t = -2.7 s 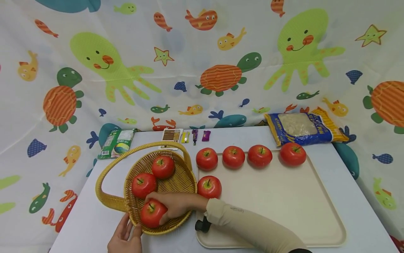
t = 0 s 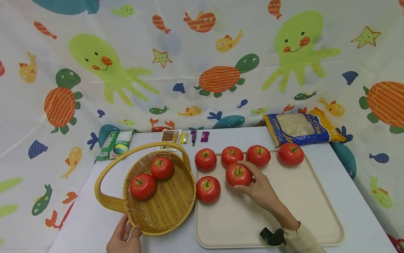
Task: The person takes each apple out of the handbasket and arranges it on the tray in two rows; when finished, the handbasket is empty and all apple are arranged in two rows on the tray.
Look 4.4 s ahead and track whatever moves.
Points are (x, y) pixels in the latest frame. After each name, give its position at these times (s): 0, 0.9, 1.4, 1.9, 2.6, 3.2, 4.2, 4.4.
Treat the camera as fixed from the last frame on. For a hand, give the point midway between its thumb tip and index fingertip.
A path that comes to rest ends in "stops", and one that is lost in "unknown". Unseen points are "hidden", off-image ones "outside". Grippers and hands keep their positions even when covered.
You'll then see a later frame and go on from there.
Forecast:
red apple: (239, 176) (238, 185) stops
right hand: (231, 175) (230, 185) (221, 178) (155, 178) (131, 181) (133, 193) stops

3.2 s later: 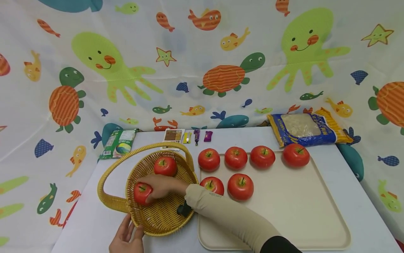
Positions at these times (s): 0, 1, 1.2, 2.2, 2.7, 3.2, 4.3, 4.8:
red apple: (144, 193) (145, 195) (144, 193) (237, 175) (273, 179) (271, 185) stops
right hand: (136, 193) (137, 197) (135, 195) (228, 175) (264, 177) (263, 183) (257, 173) (162, 186)

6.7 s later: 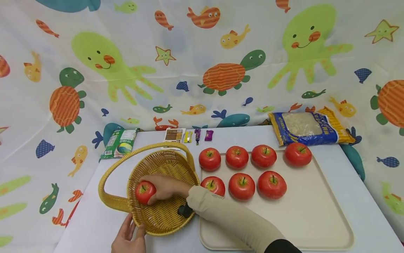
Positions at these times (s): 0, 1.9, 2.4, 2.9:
red apple: (146, 193) (306, 172) (306, 179) (309, 180)
wicker basket with handle: (163, 193) (150, 194) (139, 195) (139, 195)
left hand: (131, 223) (111, 222) (99, 226) (99, 227)
right hand: (138, 194) (302, 168) (301, 175) (305, 175)

